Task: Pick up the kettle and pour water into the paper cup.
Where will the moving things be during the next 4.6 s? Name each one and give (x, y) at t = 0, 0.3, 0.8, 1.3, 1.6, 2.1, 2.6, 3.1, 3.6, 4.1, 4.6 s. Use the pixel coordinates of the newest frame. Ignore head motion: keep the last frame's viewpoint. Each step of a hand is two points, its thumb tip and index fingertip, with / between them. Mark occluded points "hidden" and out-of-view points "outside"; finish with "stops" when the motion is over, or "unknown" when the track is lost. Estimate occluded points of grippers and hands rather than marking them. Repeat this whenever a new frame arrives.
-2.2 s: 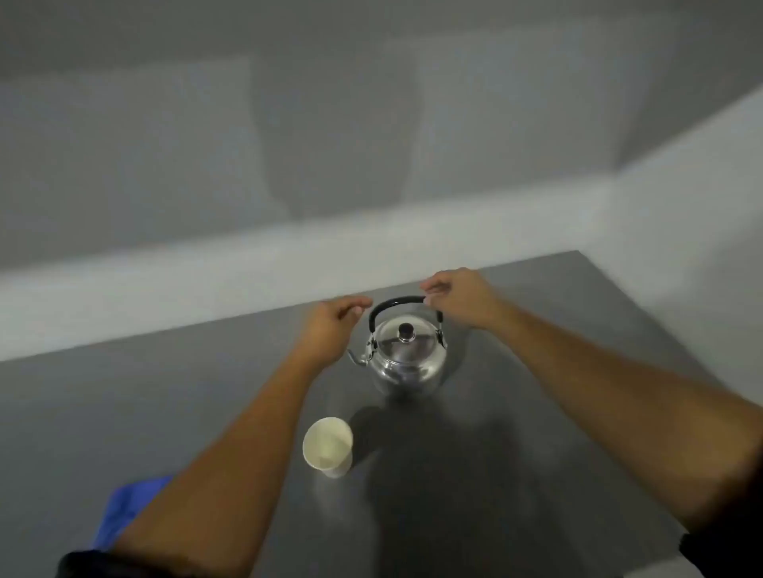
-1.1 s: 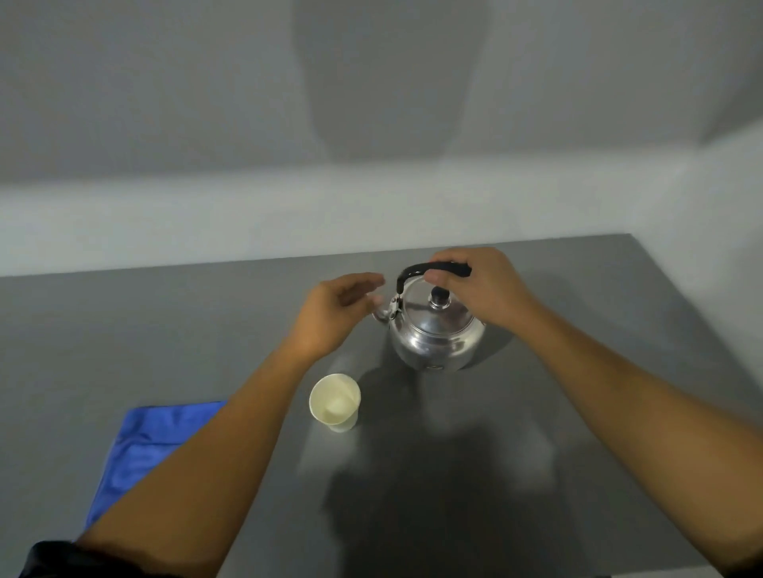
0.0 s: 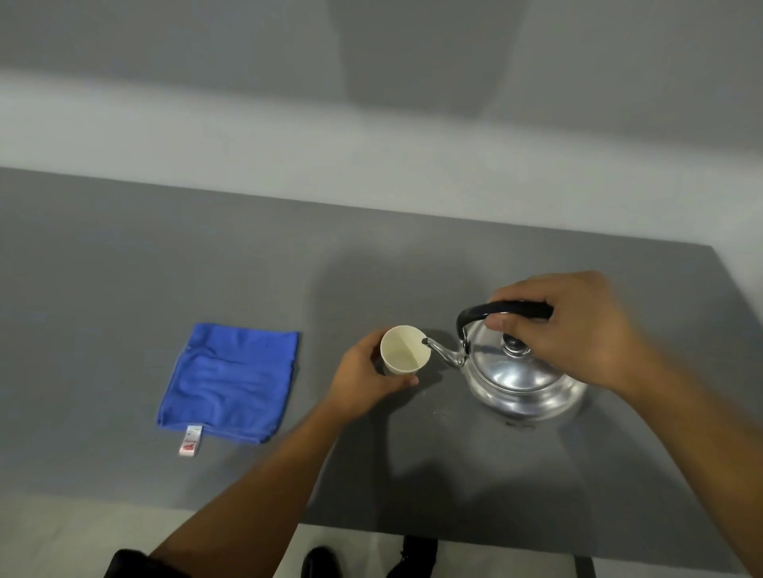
silver kettle with black handle: (520, 369) (522, 373) (529, 366) (535, 362) (539, 357) (543, 361) (544, 358) (542, 355) (539, 359) (515, 369) (537, 358)
left hand: (415, 383)/(402, 336) (413, 384)/(400, 337) (415, 384)/(402, 336) (414, 382)/(400, 336) (414, 383)/(400, 337) (413, 383)/(399, 336) (414, 385)/(402, 337) (414, 384)/(403, 337) (415, 384)/(401, 338) (411, 386)/(397, 339) (372, 339)/(383, 298)
right hand: (488, 320)/(481, 305) (472, 320)/(458, 294) (464, 316)/(455, 313) (466, 314)/(462, 314) (468, 312)/(463, 311) (470, 315)/(466, 314) (473, 314)/(470, 316) (471, 314)/(471, 315) (467, 309)/(461, 306) (481, 324)/(474, 296) (517, 315)/(528, 306)

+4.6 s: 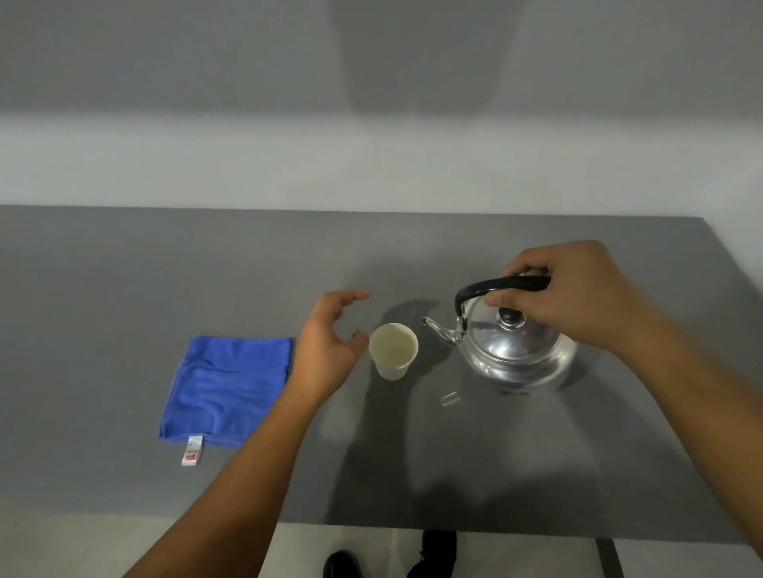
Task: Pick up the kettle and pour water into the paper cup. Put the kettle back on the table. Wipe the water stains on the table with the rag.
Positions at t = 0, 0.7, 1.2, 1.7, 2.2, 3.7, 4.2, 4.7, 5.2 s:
silver kettle with black handle: (514, 341) (494, 286) (477, 286) (475, 287) (478, 288) stops
blue rag with white tag: (228, 390) (228, 390) (228, 390) (228, 390) (228, 390) (220, 400) (227, 432) (378, 488) (499, 474)
left hand: (358, 337)/(364, 296) (467, 255)/(471, 244) (459, 252)/(462, 242) (456, 254)/(459, 245) (400, 256)/(404, 246) (192, 395)/(202, 372) (192, 449)/(196, 399) (326, 494)/(332, 451) (448, 480)/(443, 424)
right hand: (490, 300)/(500, 290) (512, 244)/(511, 230) (513, 248)/(502, 230) (511, 246)/(498, 230) (486, 246)/(480, 235) (256, 387)/(246, 371) (278, 432)/(259, 386) (450, 498)/(423, 444) (559, 471)/(523, 418)

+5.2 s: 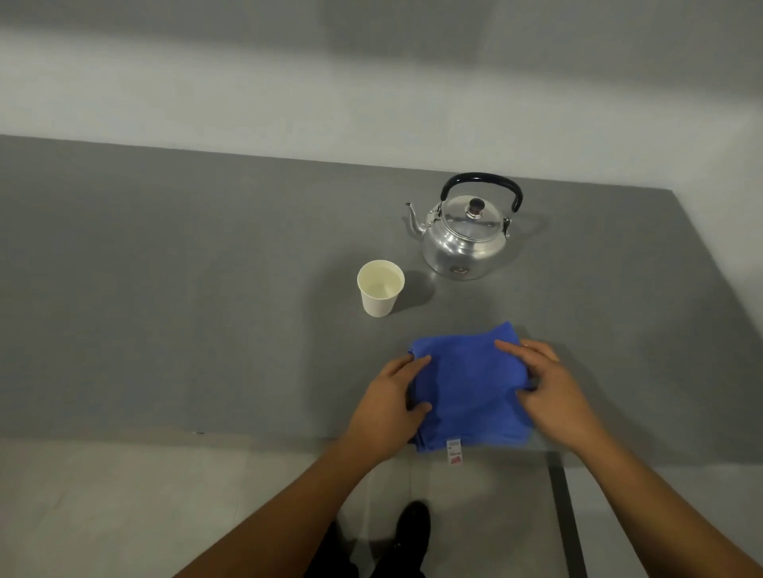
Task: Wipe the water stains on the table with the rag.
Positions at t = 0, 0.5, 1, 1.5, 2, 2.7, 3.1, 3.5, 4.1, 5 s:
blue rag with white tag: (472, 391) (470, 390) (503, 373) (501, 379) (456, 352) (469, 339) (443, 330) (453, 315) (449, 314) (468, 362)
left hand: (426, 400)/(424, 352) (331, 371)/(329, 352) (307, 364)/(298, 334) (305, 363)/(297, 334) (305, 363)/(296, 334) (307, 365)/(298, 334) (306, 372)/(297, 331) stops
right hand: (526, 392)/(497, 347) (421, 385)/(439, 349) (471, 374)/(469, 341) (477, 385)/(462, 358) (434, 360)/(422, 332) (471, 364)/(443, 343) (439, 351)/(412, 330) (442, 327)/(421, 309) (433, 323)/(414, 300) (461, 390)/(435, 368)

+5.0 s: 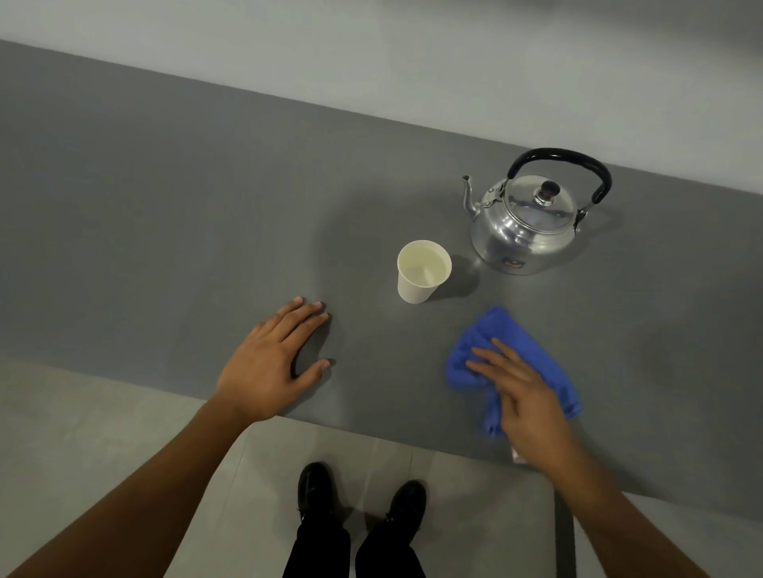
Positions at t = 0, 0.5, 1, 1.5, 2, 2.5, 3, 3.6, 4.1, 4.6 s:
blue rag with white tag: (510, 369) (453, 383) (422, 364) (421, 359) (411, 371) (405, 374) (325, 336) (290, 335) (305, 305) (282, 295)
left hand: (327, 356)/(322, 311) (328, 357)/(323, 310) (326, 357)/(321, 311) (326, 357)/(321, 311) (344, 339)/(336, 347) (388, 359)/(377, 364) (302, 315)/(295, 295) (279, 314)/(285, 290) (359, 324)/(343, 278) (312, 309)/(316, 281)
right hand: (496, 399)/(471, 370) (433, 415)/(409, 382) (396, 390)/(376, 350) (385, 373)/(384, 323) (463, 353)/(477, 335) (423, 359)/(432, 359) (353, 348)/(366, 340) (395, 381)/(389, 360) (452, 381)/(472, 333) (452, 380)/(473, 333)

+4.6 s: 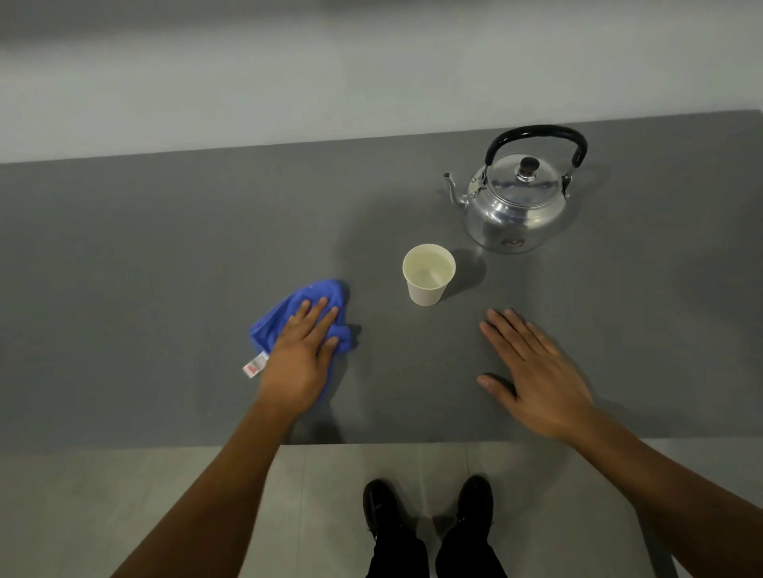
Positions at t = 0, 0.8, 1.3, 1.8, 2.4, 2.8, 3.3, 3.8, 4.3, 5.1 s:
blue rag with white tag: (304, 330) (372, 328) (340, 306) (312, 328) (317, 329) (357, 293) (334, 301) (317, 338) (350, 370) (424, 348)
left hand: (335, 336)/(332, 309) (403, 348)/(404, 318) (365, 314)/(366, 289) (333, 345)/(343, 319) (334, 350)/(349, 323) (382, 308)/(388, 282) (361, 311)/(360, 284) (347, 350)/(346, 322) (376, 385)/(381, 353) (461, 367)/(456, 331)
right hand: (483, 370)/(492, 320) (483, 372)/(490, 320) (483, 371)/(489, 320) (482, 371)/(489, 321) (481, 371)/(489, 320) (483, 372)/(489, 320) (483, 371)/(489, 321) (489, 363)/(490, 321) (500, 359)/(490, 320) (527, 349)/(514, 312)

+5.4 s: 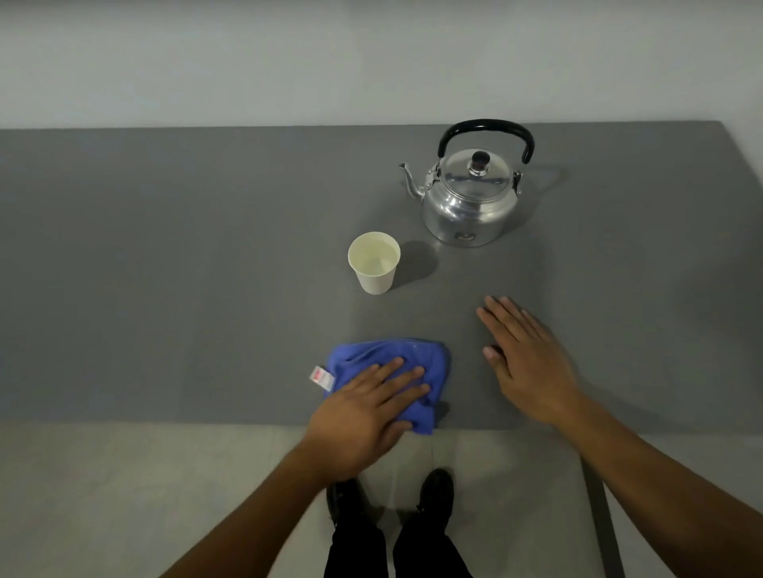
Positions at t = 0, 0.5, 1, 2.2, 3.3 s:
blue rag with white tag: (389, 381) (431, 357) (423, 324) (395, 384) (225, 319)
left hand: (408, 418)/(420, 381) (466, 393)/(467, 352) (462, 348)/(456, 312) (368, 346)/(368, 347) (186, 327)/(193, 271)
right hand: (490, 345)/(486, 309) (497, 346)/(488, 311) (499, 346)/(488, 311) (448, 366)/(458, 372) (281, 316)/(270, 270)

